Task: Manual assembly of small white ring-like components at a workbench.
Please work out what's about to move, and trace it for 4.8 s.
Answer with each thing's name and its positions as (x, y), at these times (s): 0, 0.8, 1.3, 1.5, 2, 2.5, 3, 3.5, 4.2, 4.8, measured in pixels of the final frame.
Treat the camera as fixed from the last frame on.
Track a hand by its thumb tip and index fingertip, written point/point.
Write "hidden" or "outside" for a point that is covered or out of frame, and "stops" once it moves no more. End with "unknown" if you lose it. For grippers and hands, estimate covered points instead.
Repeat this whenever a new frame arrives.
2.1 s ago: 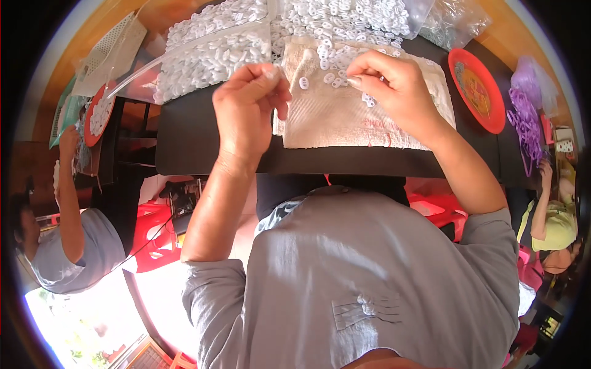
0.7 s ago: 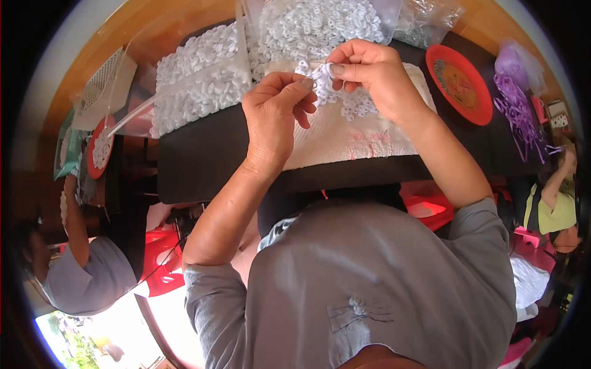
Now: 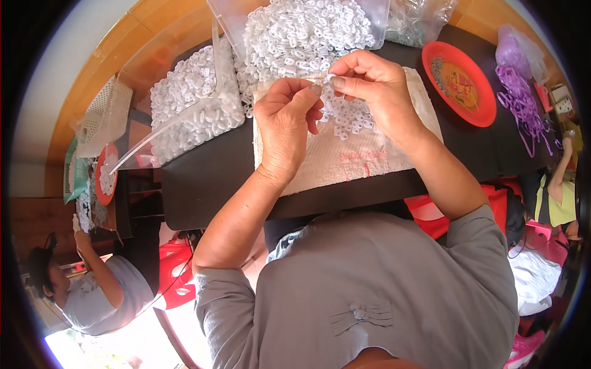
white oval plastic piece: (318, 86) (321, 94) (317, 99) (314, 87) (281, 73) (286, 76) (290, 78) (334, 103) (198, 51) hidden
white oval plastic piece: (330, 78) (326, 85) (321, 92) (326, 90) hidden hidden hidden (332, 99) (198, 49) hidden
left hand: (313, 87)/(314, 90) (316, 93)/(318, 94) (315, 96)/(315, 99) (312, 88)/(316, 96) (280, 76)/(288, 81) (283, 76)/(294, 85) (288, 83)/(293, 86) (336, 112)/(332, 96) (216, 62)/(183, 50) (375, 130)/(380, 129)
right hand: (336, 80)/(332, 75) (335, 83)/(327, 84) (326, 93)/(324, 97) (329, 87)/(327, 93) (318, 139)/(322, 134) (328, 140)/(322, 136) (324, 128)/(325, 124) (337, 93)/(344, 106) (349, 62)/(350, 76) (405, 33)/(403, 49)

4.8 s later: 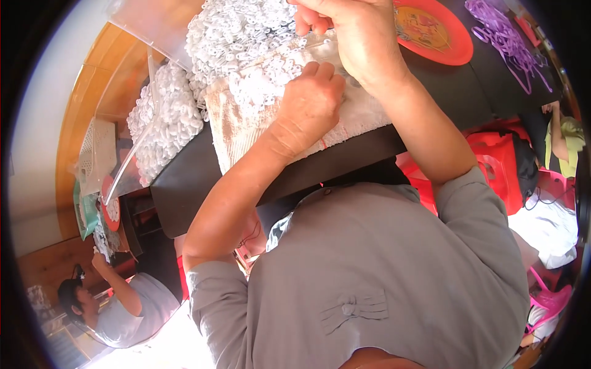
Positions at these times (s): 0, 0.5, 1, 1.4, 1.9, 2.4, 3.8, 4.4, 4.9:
white oval plastic piece: hidden (266, 47) (252, 64) (266, 77) (279, 90) (259, 77) (257, 87) (257, 78) (259, 84)
left hand: (333, 95)/(336, 92) (264, 47)/(275, 50) (249, 63)/(265, 62) (289, 99)/(287, 98) (277, 92)/(277, 90) (252, 79)/(255, 75) (254, 87)/(252, 84) (256, 80)/(258, 79) (257, 83)/(263, 86)
right hand: outside/(303, 3) (272, 40)/(270, 41) (260, 60)/(259, 62) (271, 49)/(270, 45) (269, 62)/(271, 62) (272, 72)/(269, 72) (262, 82)/(262, 82) (266, 70)/(265, 72) (263, 79)/(261, 82)

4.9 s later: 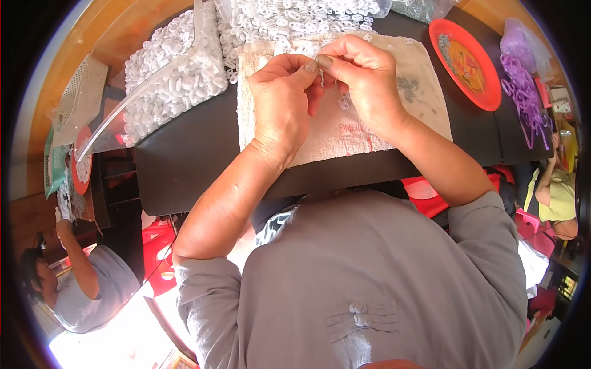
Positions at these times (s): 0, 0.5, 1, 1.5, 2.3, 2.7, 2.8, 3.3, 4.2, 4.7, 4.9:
white oval plastic piece: (314, 64) (278, 35) (274, 22) (275, 24) (281, 35) (295, 40) (298, 43) (309, 50) (324, 60) (319, 61) (313, 60)
left hand: (313, 62)/(316, 67) (277, 37)/(279, 40) (273, 27)/(273, 31) (272, 28)/(273, 31) (279, 36)/(279, 40) (291, 41)/(291, 44) (293, 43)/(293, 46) (305, 49)/(305, 52) (318, 56)/(316, 53) (317, 60)/(315, 63) (313, 58)/(311, 62)
right hand: (323, 60)/(319, 62) (326, 60)/(321, 54) (305, 76)/(300, 70) (327, 98)/(317, 93) (316, 108)/(314, 103) (330, 51)/(328, 54) (331, 49)/(328, 53) (332, 46)/(329, 52) (336, 46)/(335, 54) (332, 54)/(332, 63) (327, 52)/(326, 61)

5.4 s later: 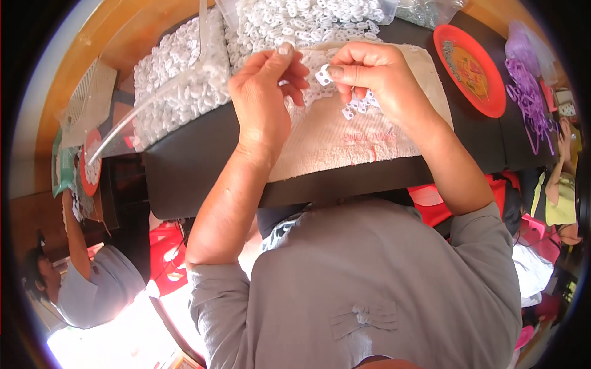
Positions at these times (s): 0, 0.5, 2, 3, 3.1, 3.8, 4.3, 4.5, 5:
white oval plastic piece: (286, 46) (284, 40) (342, 79) hidden hidden hidden hidden hidden hidden
white oval plastic piece: (324, 76) hidden (338, 73) hidden hidden hidden hidden hidden hidden
left hand: (289, 49)/(300, 59) (277, 42)/(289, 53) (344, 85)/(335, 71) (338, 116)/(336, 111) (338, 116)/(336, 111) (351, 122)/(351, 114) (342, 74)/(338, 72) (342, 73)/(339, 68) (329, 76)/(333, 70)
right hand: (333, 73)/(335, 82) (326, 121)/(326, 118) (346, 62)/(347, 78) (404, 122)/(401, 119) (403, 123)/(399, 120) (391, 103)/(392, 99) (362, 67)/(357, 62) (357, 72)/(350, 64) (358, 75)/(353, 68)

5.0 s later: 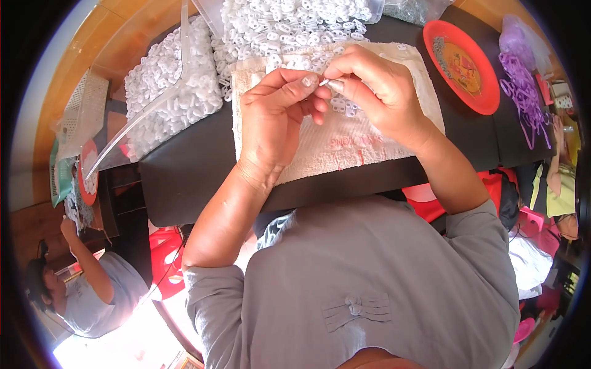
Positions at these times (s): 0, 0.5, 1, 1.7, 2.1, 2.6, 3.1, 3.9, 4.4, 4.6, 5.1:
white oval plastic piece: (324, 82) (321, 82) (320, 85) (316, 84) (316, 83) (318, 86) (323, 86) (322, 88) (319, 81) (258, 59) (241, 56)
left hand: (312, 83)/(316, 76) (309, 87)/(307, 75) (311, 89)/(307, 78) (309, 89)/(302, 78) (309, 89)/(302, 78) (311, 88)/(305, 78) (323, 89)/(324, 92) (321, 91)/(323, 92) (316, 83)/(314, 86) (261, 61)/(261, 64) (240, 56)/(243, 60)
right hand: (341, 81)/(335, 74) (340, 81)/(329, 75) (338, 87)/(327, 78) (335, 87)/(320, 72) (332, 87)/(321, 73) (336, 84)/(336, 86) (337, 82)/(340, 83) (335, 83)/(338, 86) (332, 76)/(333, 86) (331, 66)/(332, 70) (281, 60)/(281, 60)

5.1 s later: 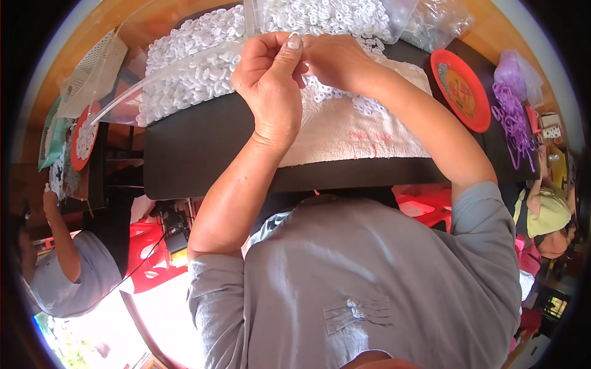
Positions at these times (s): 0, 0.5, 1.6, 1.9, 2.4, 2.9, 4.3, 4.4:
white oval plastic piece: (295, 38) (308, 45) (338, 70) (338, 70) (344, 76) (338, 70) (342, 73) (341, 79)
left hand: (294, 37)/(295, 42) (305, 46)/(307, 51) (335, 69)/(333, 73) (336, 70)/(334, 74) (338, 76)/(340, 80) (336, 70)/(336, 75) (339, 74)/(338, 77) (339, 76)/(337, 80)
right hand: (310, 59)/(309, 59) (347, 113)/(340, 108) (362, 70)/(359, 69) (361, 73)/(355, 68) (355, 75)/(353, 72) (360, 67)/(352, 61) (355, 71)/(350, 72) (353, 75)/(349, 77)

